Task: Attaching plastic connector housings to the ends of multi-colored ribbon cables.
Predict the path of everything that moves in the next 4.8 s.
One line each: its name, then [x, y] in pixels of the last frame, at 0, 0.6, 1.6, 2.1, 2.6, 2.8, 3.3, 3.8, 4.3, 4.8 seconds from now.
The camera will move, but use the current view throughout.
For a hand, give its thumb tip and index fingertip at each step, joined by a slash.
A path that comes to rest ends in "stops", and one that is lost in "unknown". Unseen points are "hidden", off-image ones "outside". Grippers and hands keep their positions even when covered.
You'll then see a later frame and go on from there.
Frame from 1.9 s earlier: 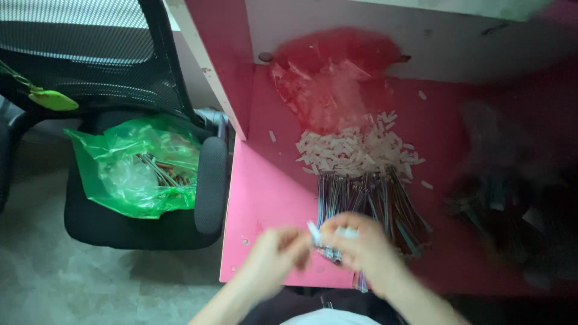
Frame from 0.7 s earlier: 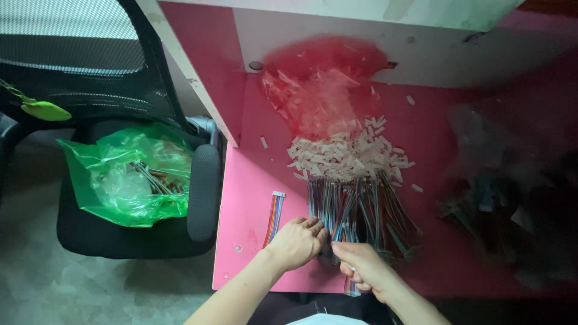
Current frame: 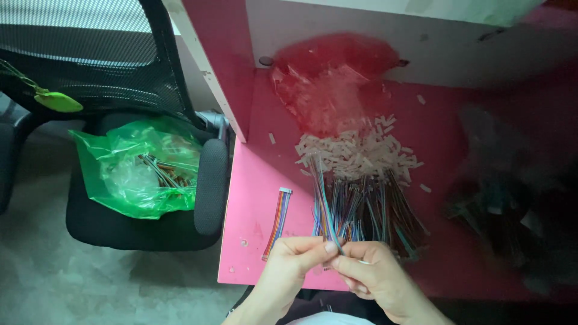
multi-colored ribbon cable: [324, 208] [340, 221] [312, 214] [304, 281] [304, 277] [297, 283] [294, 287] [301, 303] [324, 273] [282, 306]
handful of white connector housings: hidden hidden [360, 272] [376, 256] [356, 285] [353, 259] [360, 262] [362, 283] [366, 280] [373, 280]
left hand: [330, 247]/[339, 255] [340, 253]/[358, 249] [327, 242]/[336, 246] [330, 243]/[337, 245] [324, 245]/[334, 251] [321, 246]/[332, 252] [318, 247]/[329, 248] [329, 274]/[342, 278] [327, 275]/[337, 275] [322, 286]/[325, 294]
right hand: [336, 260]/[337, 270] [350, 256]/[352, 268] [332, 276]/[331, 283] [353, 244]/[338, 239] [342, 223]/[321, 237] [340, 221]/[319, 239] [347, 213]/[316, 225] [339, 253]/[326, 247] [344, 263]/[326, 261] [345, 272]/[334, 273]

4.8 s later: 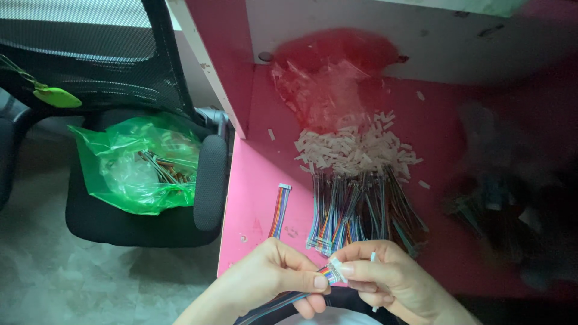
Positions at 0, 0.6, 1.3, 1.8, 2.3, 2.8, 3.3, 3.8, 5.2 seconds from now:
multi-colored ribbon cable: [282, 301] [285, 300] [282, 298] [286, 295] [300, 288] [315, 257] [280, 228] [288, 211] [288, 211]
multi-colored ribbon cable: hidden hidden hidden hidden hidden hidden [355, 262] [339, 235] [310, 283]
handful of white connector housings: [373, 275] [371, 276] [368, 262] [359, 260] [359, 267] [355, 255] [386, 245] [366, 263] [376, 249]
left hand: [322, 281]/[325, 289] [322, 288]/[323, 294] [323, 281]/[320, 292] [322, 273]/[318, 285] [315, 282]/[308, 299] [321, 266]/[318, 284] [287, 210]/[294, 216] [340, 257]/[341, 251] [338, 250]/[347, 252]
right hand: [345, 268]/[334, 268] [345, 270]/[333, 270] [340, 269]/[335, 268] [331, 268]/[330, 266] [326, 273]/[324, 268] [331, 254]/[328, 253] [365, 243]/[364, 252] [343, 264]/[347, 273] [347, 218]/[337, 241]

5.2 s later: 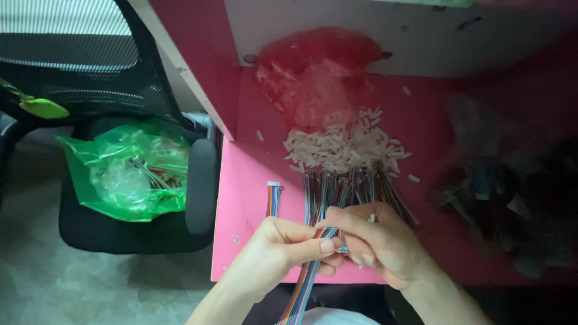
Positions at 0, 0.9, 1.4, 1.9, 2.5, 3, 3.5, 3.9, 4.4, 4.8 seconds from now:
multi-colored ribbon cable: [305, 280] [283, 284] [283, 291] [280, 290] [275, 289] [274, 294] stops
handful of white connector housings: [368, 244] [344, 244] [346, 254] [351, 256] [355, 239] [349, 253] [361, 267] [363, 266] [361, 258] [360, 252]
left hand: [329, 245]/[340, 247] [317, 244]/[327, 251] [321, 257]/[334, 260] [317, 255]/[329, 257] [312, 257]/[322, 263] [321, 270]/[325, 282] [315, 273]/[318, 286] [315, 273]/[318, 286] [315, 270]/[316, 283] [315, 270]/[318, 281]
right hand: [339, 213]/[330, 237] [337, 212]/[317, 215] [332, 229]/[313, 230] [336, 235]/[319, 233] [333, 250]/[326, 245] [330, 255]/[318, 257] [338, 255]/[327, 254] [338, 254]/[328, 253] [337, 253]/[327, 254] [334, 258]/[328, 260]

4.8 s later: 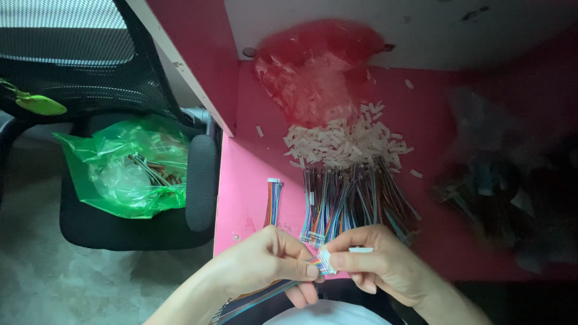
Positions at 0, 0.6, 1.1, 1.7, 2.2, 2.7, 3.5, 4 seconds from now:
multi-colored ribbon cable: [271, 291] [271, 290] [299, 264] [284, 233] [271, 201] stops
handful of white connector housings: [360, 250] [354, 251] [347, 251] [359, 226] [357, 237] [356, 245] [360, 248] [364, 250]
left hand: [316, 269]/[318, 280] [313, 263]/[315, 274] [307, 261]/[302, 278] [298, 222]/[300, 230] [328, 241]/[312, 219] [317, 230]/[312, 223] [310, 233]/[308, 231] [334, 237]/[345, 240]
right hand: [335, 256]/[329, 258] [324, 257]/[320, 257] [319, 252]/[312, 249] [334, 230]/[330, 226] [354, 220]/[345, 223] [339, 225]/[332, 227] [322, 234]/[319, 238] [337, 246]/[336, 255]

